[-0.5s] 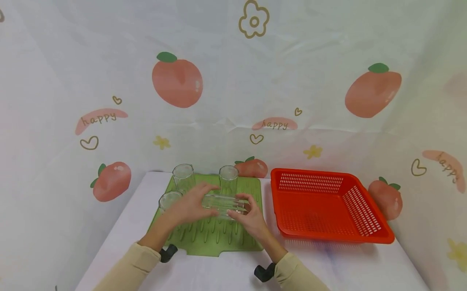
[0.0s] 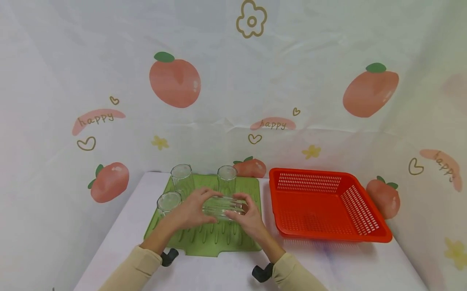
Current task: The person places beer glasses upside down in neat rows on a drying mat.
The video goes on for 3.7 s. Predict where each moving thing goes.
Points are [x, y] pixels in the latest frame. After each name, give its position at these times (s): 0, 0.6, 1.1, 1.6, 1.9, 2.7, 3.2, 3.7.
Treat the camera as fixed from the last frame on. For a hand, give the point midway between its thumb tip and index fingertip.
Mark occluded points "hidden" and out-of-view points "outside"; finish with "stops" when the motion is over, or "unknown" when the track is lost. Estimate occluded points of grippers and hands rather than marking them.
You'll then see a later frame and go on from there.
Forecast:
left hand: [218, 211] [217, 214] [217, 213] [219, 209] [203, 188] [155, 183] [156, 200] [156, 204]
right hand: [228, 205] [221, 209] [218, 211] stops

